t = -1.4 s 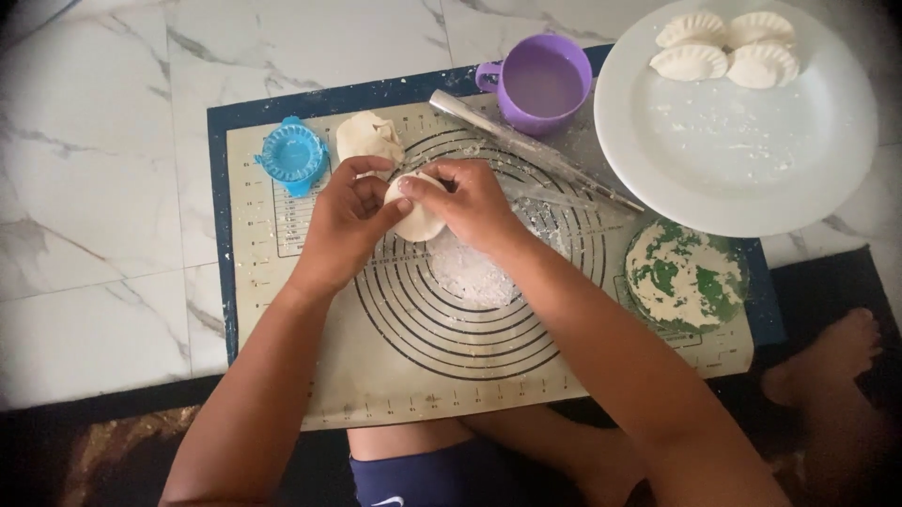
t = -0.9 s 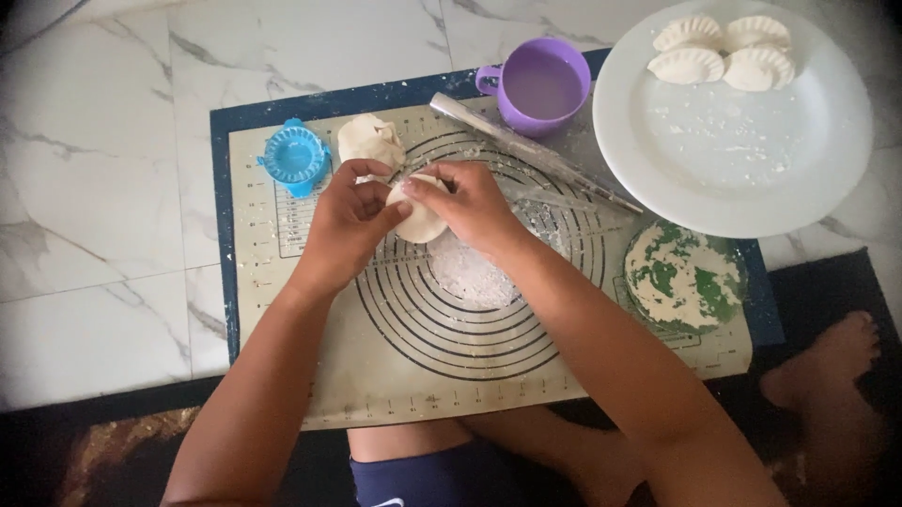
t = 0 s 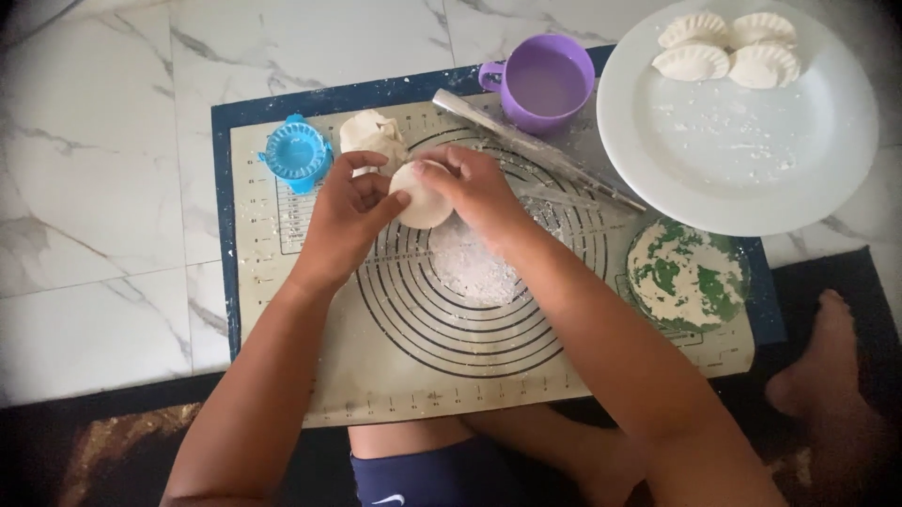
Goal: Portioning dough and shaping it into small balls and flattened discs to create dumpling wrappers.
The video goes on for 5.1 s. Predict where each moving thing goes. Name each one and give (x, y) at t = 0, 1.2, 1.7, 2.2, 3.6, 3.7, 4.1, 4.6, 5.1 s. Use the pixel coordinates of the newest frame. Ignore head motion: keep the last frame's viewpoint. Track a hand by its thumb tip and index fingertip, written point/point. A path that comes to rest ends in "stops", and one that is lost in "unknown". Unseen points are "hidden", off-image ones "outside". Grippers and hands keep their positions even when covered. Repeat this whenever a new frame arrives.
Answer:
flat round dough wrapper: (421, 194) (421, 201) (420, 199) (415, 189) (441, 157) (442, 157) (438, 160) (413, 179) (414, 190)
left hand: (404, 198)/(386, 162) (406, 200)/(391, 164) (403, 197)/(386, 164) (397, 189)/(379, 159) (360, 166)/(365, 147) (363, 169)/(369, 149) (381, 179)/(382, 156) (404, 192)/(394, 175) (410, 195)/(395, 174)
right hand: (413, 165)/(410, 167) (412, 175)/(415, 186) (410, 174)/(412, 183) (407, 186)/(410, 173) (440, 151)/(444, 139) (439, 150)/(444, 139) (437, 150)/(442, 146) (410, 181)/(416, 160) (404, 184)/(414, 156)

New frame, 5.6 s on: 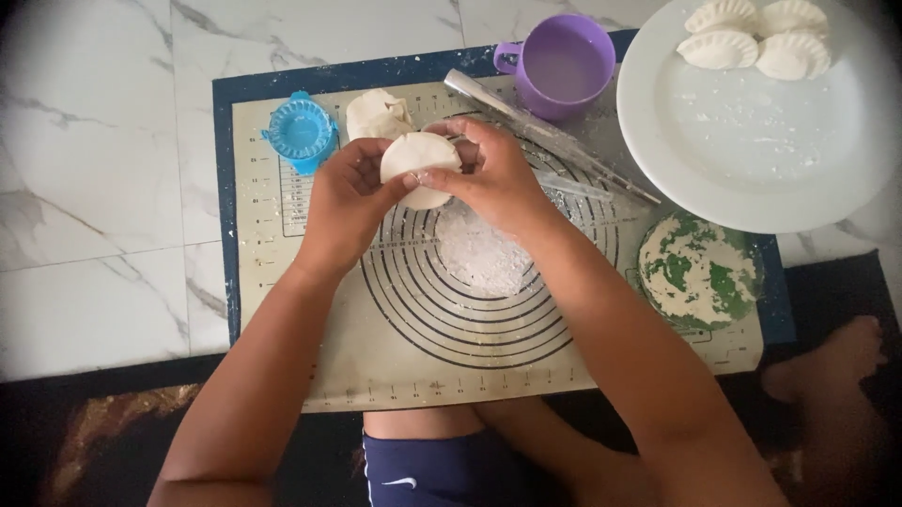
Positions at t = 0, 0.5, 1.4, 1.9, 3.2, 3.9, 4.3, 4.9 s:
flat round dough wrapper: (420, 170) (422, 165) (425, 168) (455, 131) (438, 161) (424, 173) (428, 179) (431, 174)
left hand: (417, 179)/(402, 149) (420, 179)/(401, 143) (425, 187)/(403, 138) (284, 119)/(261, 97) (420, 184)/(414, 166) (408, 171)/(408, 162) (410, 172)/(414, 166) (415, 176)/(416, 171)
right hand: (420, 181)/(426, 132) (419, 162)/(430, 135) (424, 165)/(435, 136) (473, 127)/(463, 98) (427, 147)/(434, 139) (429, 156)/(435, 149) (428, 157)/(431, 161) (428, 151)/(429, 151)

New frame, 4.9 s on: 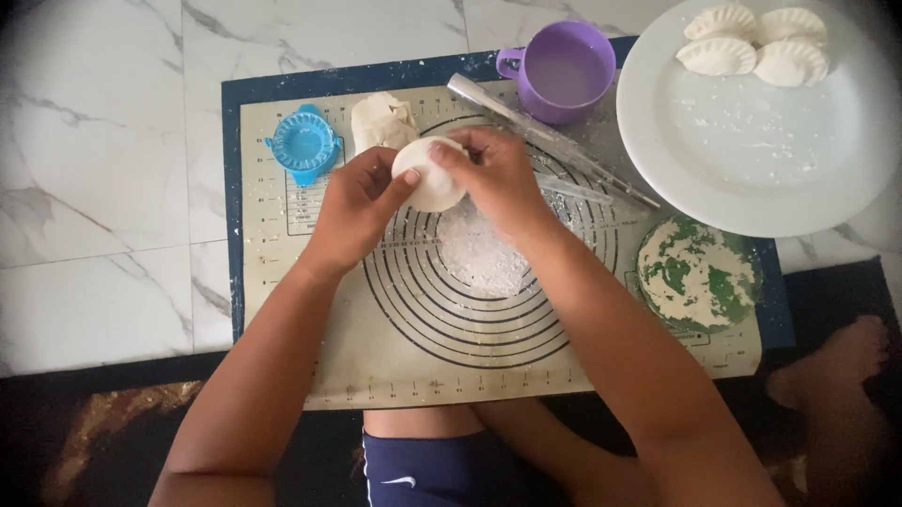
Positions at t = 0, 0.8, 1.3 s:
flat round dough wrapper: (430, 173) (469, 139) (486, 119)
left hand: (414, 175)/(416, 170) (297, 122)/(284, 111) (284, 152)/(272, 151)
right hand: (427, 150)/(428, 150) (468, 123)/(477, 98) (483, 126)/(498, 80)

